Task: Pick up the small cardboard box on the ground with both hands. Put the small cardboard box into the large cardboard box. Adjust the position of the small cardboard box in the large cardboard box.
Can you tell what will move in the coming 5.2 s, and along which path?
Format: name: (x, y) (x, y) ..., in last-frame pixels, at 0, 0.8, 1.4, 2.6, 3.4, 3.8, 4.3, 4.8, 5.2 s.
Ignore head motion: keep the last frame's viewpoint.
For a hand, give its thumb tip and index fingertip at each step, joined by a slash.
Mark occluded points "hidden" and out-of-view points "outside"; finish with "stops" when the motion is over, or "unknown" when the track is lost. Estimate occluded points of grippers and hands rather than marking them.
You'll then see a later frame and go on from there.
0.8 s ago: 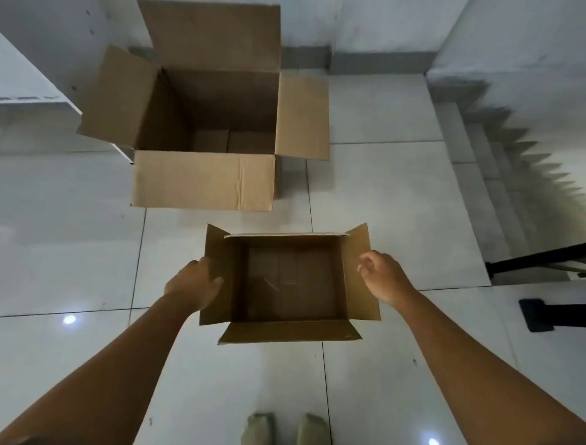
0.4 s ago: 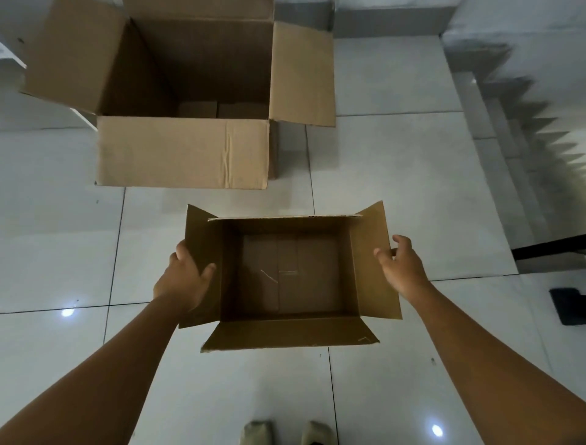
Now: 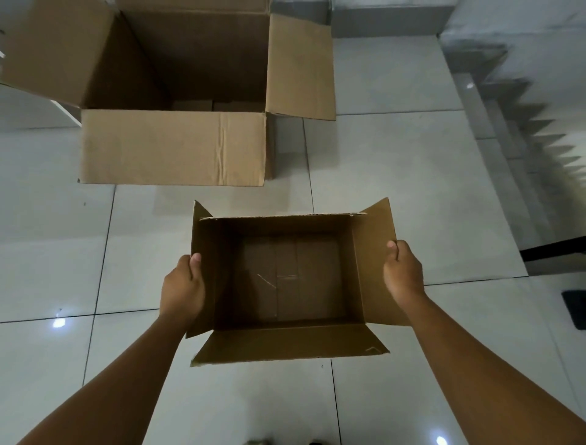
small cardboard box: (289, 278) (327, 298) outside outside (178, 67) (176, 72) (169, 72) (158, 51) (149, 25)
large cardboard box: (186, 83) (186, 83) (186, 83) (186, 83) (186, 83) (186, 83) (186, 83) (193, 82) (181, 53)
left hand: (194, 252)/(196, 267) (73, 219)/(108, 261) outside outside (91, 39)/(92, 51) (87, 53)/(93, 53) (99, 93)/(93, 83) (114, 88)/(106, 83) (100, 56)/(95, 48)
right hand: (391, 241)/(386, 247) (583, 222)/(548, 230) outside outside (265, 45)/(266, 57) (263, 53)/(262, 53) (236, 88)/(252, 78) (229, 76)/(254, 66) (223, 49)/(244, 38)

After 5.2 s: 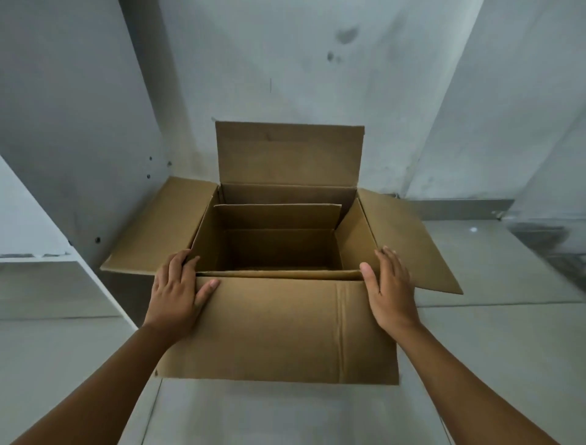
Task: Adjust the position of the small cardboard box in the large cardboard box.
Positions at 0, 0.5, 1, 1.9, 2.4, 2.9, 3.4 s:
small cardboard box: (278, 241) (266, 229) (233, 207) (217, 190) (219, 186) (220, 181) (223, 182)
large cardboard box: (284, 252) (270, 240) (235, 218) (221, 202) (222, 198) (223, 195) (225, 192)
left hand: (215, 278)/(199, 257) (178, 261)/(151, 251) (170, 237)/(125, 224) (171, 216)/(164, 217) (175, 210)/(168, 212) (179, 207)/(172, 208) (189, 206)/(180, 200)
right hand: (362, 266)/(377, 249) (362, 251)/(374, 243) (317, 221)/(324, 220) (291, 195)/(295, 197) (290, 194)/(293, 198) (292, 188)/(297, 192) (302, 187)/(302, 195)

